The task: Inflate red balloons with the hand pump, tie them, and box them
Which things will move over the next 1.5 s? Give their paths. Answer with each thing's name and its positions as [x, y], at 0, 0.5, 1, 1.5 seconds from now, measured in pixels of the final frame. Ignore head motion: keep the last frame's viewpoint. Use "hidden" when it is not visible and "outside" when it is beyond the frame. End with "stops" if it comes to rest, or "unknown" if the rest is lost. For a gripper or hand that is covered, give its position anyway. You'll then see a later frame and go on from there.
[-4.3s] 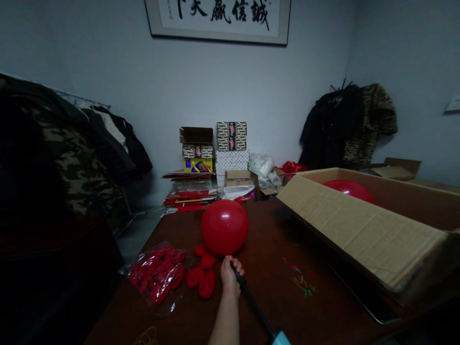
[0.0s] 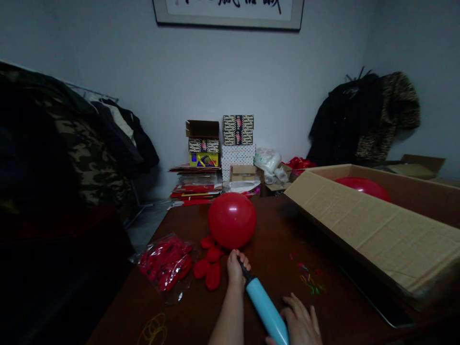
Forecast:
blue and black hand pump: [264, 306] [277, 328] [286, 341] [267, 310]

